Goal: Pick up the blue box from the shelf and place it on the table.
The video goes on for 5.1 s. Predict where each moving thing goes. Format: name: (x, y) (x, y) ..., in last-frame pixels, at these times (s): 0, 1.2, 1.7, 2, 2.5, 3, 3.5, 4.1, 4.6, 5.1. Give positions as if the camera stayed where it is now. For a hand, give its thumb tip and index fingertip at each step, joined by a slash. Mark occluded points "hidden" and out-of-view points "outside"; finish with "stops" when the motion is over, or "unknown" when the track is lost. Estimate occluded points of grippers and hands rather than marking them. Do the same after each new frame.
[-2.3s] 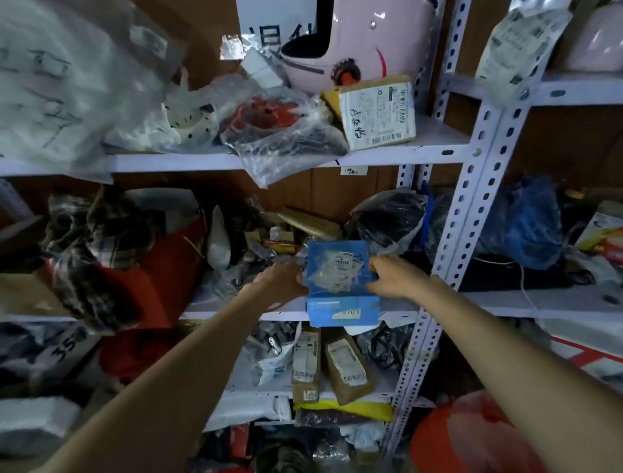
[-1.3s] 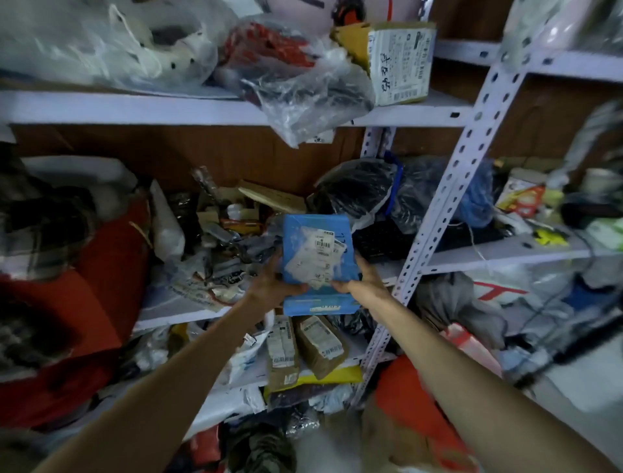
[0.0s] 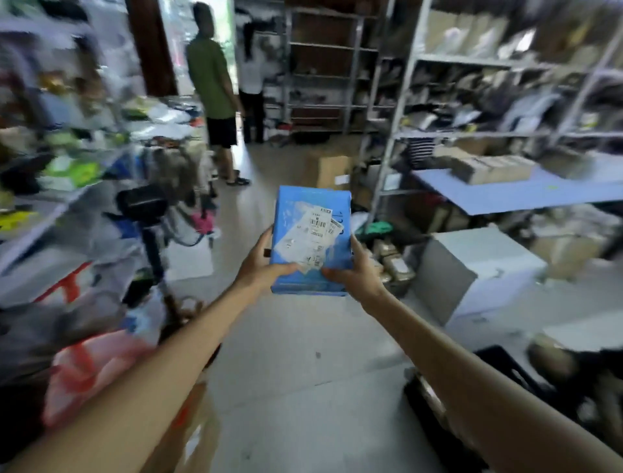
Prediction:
blue box: (311, 239) (480, 195) (542, 185) (565, 183) (603, 181) outside outside outside (589, 159) (556, 168)
left hand: (302, 269)/(281, 226) (461, 200)/(468, 184) (524, 187)/(530, 175) (547, 184)/(552, 174) (584, 179)/(591, 172) outside outside outside/(615, 155) (587, 165)/(572, 160) (556, 173)/(542, 169)
right hand: (325, 275)/(339, 247) (469, 204)/(491, 201) (535, 193)/(556, 190) (558, 189)/(576, 187) (596, 185)/(618, 183) outside outside outside (594, 166)/(591, 162) (564, 173)/(559, 169)

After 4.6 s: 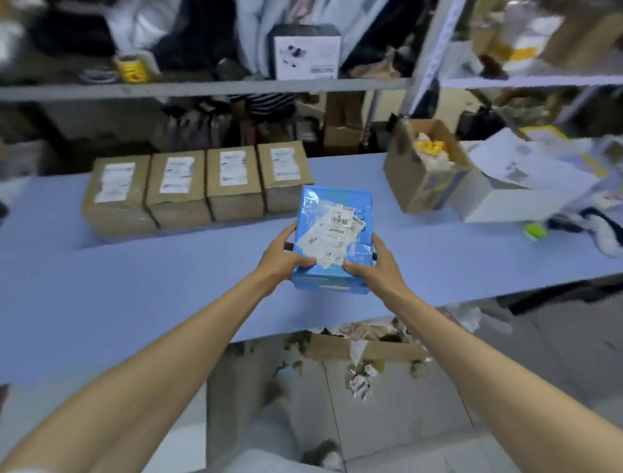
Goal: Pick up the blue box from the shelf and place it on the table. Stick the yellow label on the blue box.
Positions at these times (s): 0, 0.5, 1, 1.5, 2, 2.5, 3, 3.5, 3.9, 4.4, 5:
blue box: (333, 237) (283, 231) (280, 234) (271, 238) stops
yellow fragile label: (329, 248) (329, 248) (329, 248) (329, 248) (329, 248) (329, 248) (325, 248) (328, 247) (331, 242) (282, 211) (270, 225)
left hand: (316, 261)/(301, 224) (268, 253)/(254, 226) (266, 244)/(251, 230) (256, 248)/(240, 231) (257, 250)/(242, 233) (258, 246)/(242, 231) (258, 245)/(241, 232) (258, 244)/(241, 232) (257, 244)/(241, 231) (278, 215)/(272, 211) (267, 216)/(258, 213)
right hand: (343, 264)/(357, 238) (296, 252)/(308, 228) (293, 252)/(305, 229) (284, 251)/(297, 224) (285, 254)/(296, 230) (327, 244)/(330, 234) (325, 249)/(333, 234) (330, 246)/(336, 237) (332, 241)/(333, 239) (277, 209)/(277, 206) (271, 226)/(272, 219)

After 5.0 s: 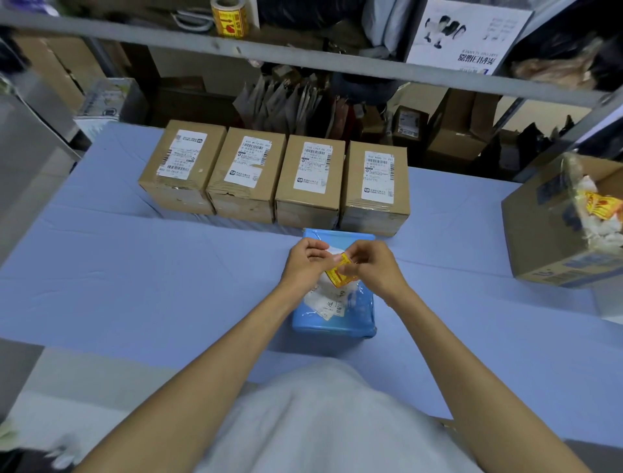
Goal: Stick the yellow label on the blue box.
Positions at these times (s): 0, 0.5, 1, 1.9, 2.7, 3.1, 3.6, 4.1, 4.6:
yellow fragile label: (341, 270) (348, 260) (355, 259) (347, 259) (339, 265) (339, 269) (341, 271) (340, 263) (345, 257)
left hand: (340, 256)/(329, 249) (337, 255)/(335, 255) (341, 261)/(343, 266) (337, 264)/(341, 267) (331, 267)/(336, 267) (332, 265)/(334, 268) (335, 270)/(336, 269) (324, 260)/(327, 264) (320, 258)/(310, 263)
right hand: (341, 270)/(345, 263) (346, 252)/(350, 255) (347, 249)/(350, 254) (346, 255)/(355, 248) (344, 269)/(338, 266) (343, 269)/(338, 268) (333, 269)/(339, 270) (346, 256)/(342, 262) (362, 254)/(357, 258)

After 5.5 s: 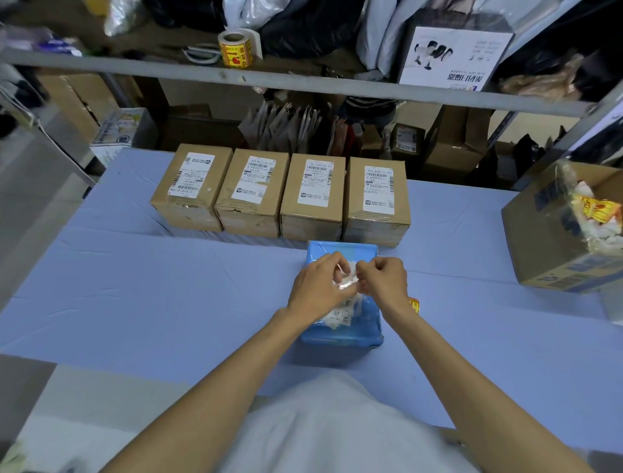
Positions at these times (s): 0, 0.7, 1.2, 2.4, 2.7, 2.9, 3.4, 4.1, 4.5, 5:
yellow fragile label: (351, 281) (345, 271) (351, 283) (340, 308) stops
white label backing paper: (342, 278) hidden hidden hidden (323, 305) (322, 305) (317, 305) (329, 264) (355, 256) (360, 244)
left hand: (355, 279)/(345, 277) (334, 272)/(334, 274) (338, 285)/(335, 286) (335, 305)/(326, 303) (339, 312)/(327, 290) (339, 314)/(328, 289) (333, 319)/(323, 290) (341, 275)/(328, 263) (350, 264)/(360, 254) (360, 242)/(361, 243)
right hand: (361, 269)/(363, 281) (354, 271)/(355, 274) (360, 285)/(362, 286) (342, 308)/(353, 309) (345, 313)/(353, 303) (345, 318)/(348, 308) (353, 316)/(350, 305) (338, 280)/(333, 264) (363, 254)/(359, 258) (366, 248)/(363, 242)

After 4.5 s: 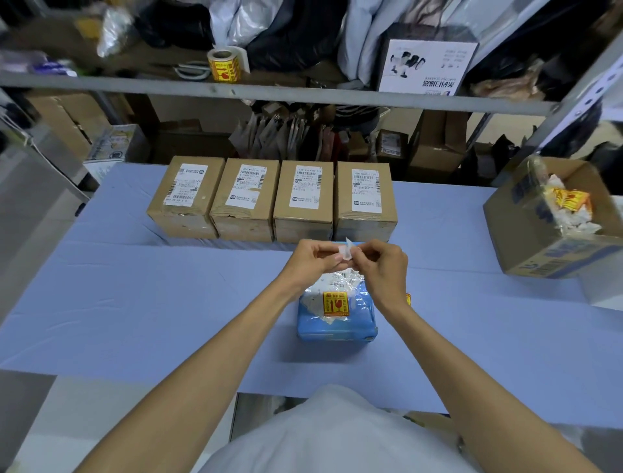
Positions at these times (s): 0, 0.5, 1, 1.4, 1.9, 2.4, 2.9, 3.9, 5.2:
blue box: (336, 295) (336, 295) (336, 295) (336, 295) (336, 295) (336, 295) (336, 295) (348, 287) (447, 210)
yellow fragile label: (336, 303) (336, 303) (336, 303) (336, 303) (336, 303) (336, 303) (336, 303) (348, 301) (453, 215)
white label backing paper: (346, 251) (350, 239) (390, 232) (476, 225) (591, 205) hidden hidden hidden hidden
left hand: (341, 258)/(350, 249) (350, 237)/(350, 238) (390, 229)/(392, 226) (470, 222)/(475, 221) (560, 202)/(567, 203) (524, 194)/(532, 199) (358, 249)/(363, 244) (344, 306)/(316, 255) (440, 216)/(424, 182)
right hand: (353, 248)/(350, 252) (356, 242)/(352, 237) (392, 229)/(389, 227) (477, 228)/(470, 226) (605, 209)/(598, 205) (574, 219)/(567, 211) (397, 251)/(391, 243) (356, 303)/(373, 268) (457, 221)/(481, 199)

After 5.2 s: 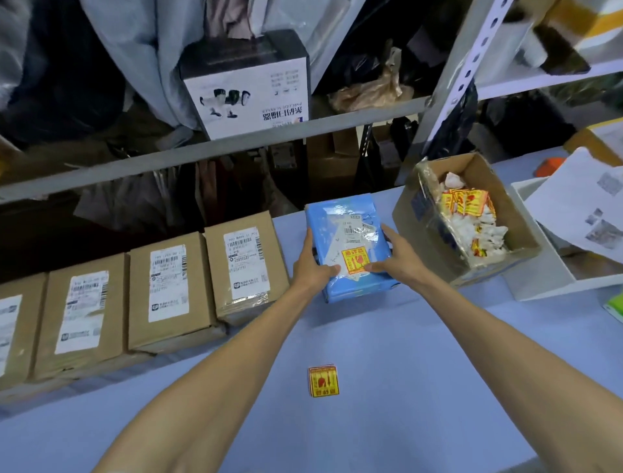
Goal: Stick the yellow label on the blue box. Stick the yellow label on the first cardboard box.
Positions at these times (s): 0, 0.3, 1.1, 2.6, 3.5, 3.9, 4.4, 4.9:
cardboard box with shipping label: (246, 267) (246, 267) (251, 266) (270, 365) (256, 411) stops
left hand: (339, 270)/(312, 229) (332, 266)/(304, 228) (229, 281)/(218, 259) (248, 401)/(221, 360) (225, 446)/(202, 422) (223, 446)/(195, 408) (223, 442)/(197, 405) (223, 441)/(197, 405)
right hand: (360, 269)/(381, 226) (357, 263)/(373, 224) (283, 281)/(284, 251) (269, 398)/(294, 340) (260, 441)/(283, 384) (260, 442)/(277, 379) (305, 384)/(310, 371) (328, 385)/(338, 369)

